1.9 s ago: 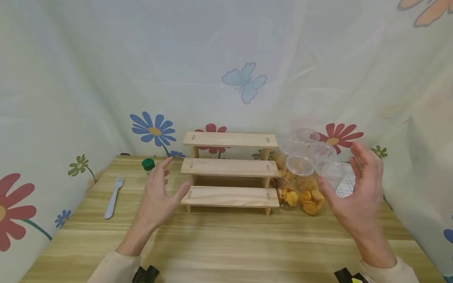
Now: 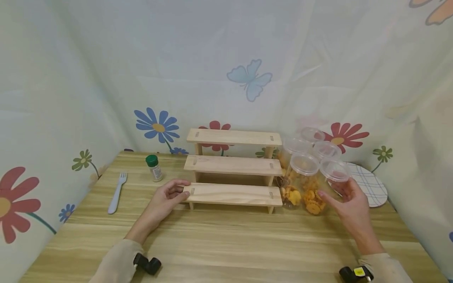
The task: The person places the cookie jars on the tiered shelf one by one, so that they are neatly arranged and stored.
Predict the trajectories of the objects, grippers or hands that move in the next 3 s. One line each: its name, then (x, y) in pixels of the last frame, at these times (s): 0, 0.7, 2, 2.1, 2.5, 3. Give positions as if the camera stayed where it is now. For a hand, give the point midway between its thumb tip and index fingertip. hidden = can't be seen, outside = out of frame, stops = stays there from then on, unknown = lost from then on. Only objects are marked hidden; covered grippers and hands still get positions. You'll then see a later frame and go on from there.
clear jar of round orange cookies: (325, 187) (332, 184) (357, 119) (350, 115) (310, 105) (256, 101)
right hand: (319, 181) (325, 179) (345, 114) (339, 109) (301, 100) (252, 96)

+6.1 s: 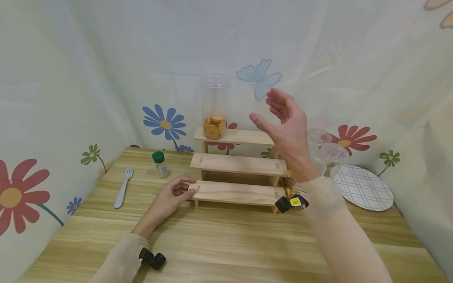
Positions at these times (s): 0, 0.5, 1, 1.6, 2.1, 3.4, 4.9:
clear jar of yellow and brown cookies: (303, 181) (303, 181) (303, 181) (303, 181) (303, 182) (304, 181) (285, 128)
right hand: (255, 104) (297, 120) (316, 149) (313, 172) (300, 179) (295, 181) (276, 129)

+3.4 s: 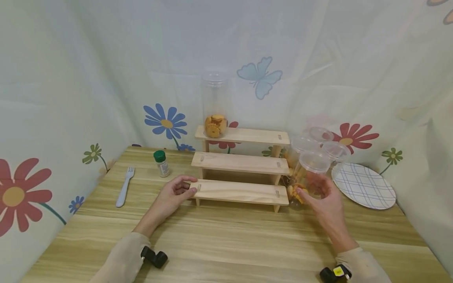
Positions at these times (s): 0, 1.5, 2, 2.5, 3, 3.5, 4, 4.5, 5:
clear jar of yellow and brown cookies: (306, 179) (287, 126) (266, 109) (256, 107) (250, 107) stops
right hand: (296, 180) (278, 127) (259, 111) (249, 108) (244, 109) (246, 109) (266, 108) (295, 119) (331, 133)

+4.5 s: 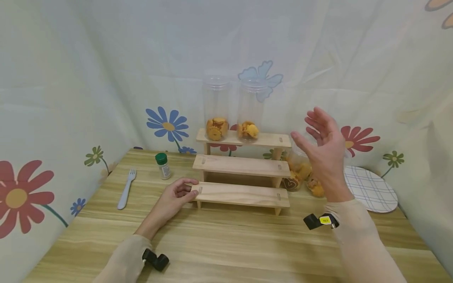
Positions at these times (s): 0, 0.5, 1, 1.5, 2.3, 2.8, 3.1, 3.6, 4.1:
clear jar of chocolate chip cookies: (323, 175) (323, 175) (323, 175) (323, 175) (326, 171) (327, 171) (328, 169) (338, 162) (352, 149)
right hand: (296, 121) (332, 135) (340, 148) (330, 159) (319, 169) (319, 170) (320, 168) (330, 160) (343, 147)

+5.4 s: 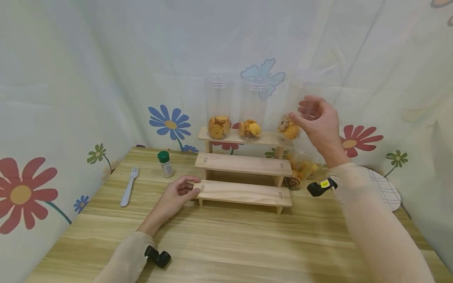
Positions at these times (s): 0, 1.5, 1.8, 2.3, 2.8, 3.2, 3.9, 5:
clear jar of chocolate chip cookies: (298, 109) (287, 112) stops
right hand: (290, 107) (290, 112) (304, 116) (316, 134) (312, 149) (307, 153) (298, 162) (294, 164)

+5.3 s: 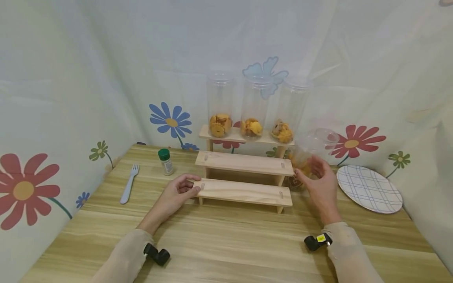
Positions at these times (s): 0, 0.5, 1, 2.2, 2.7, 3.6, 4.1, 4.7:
clear jar with heart-pattern cookie: (304, 163) (315, 154) (324, 143) (242, 129) (220, 134) (215, 137) stops
right hand: (297, 162) (308, 154) (316, 145) (236, 133) (215, 136) (211, 139) (211, 141) (222, 141)

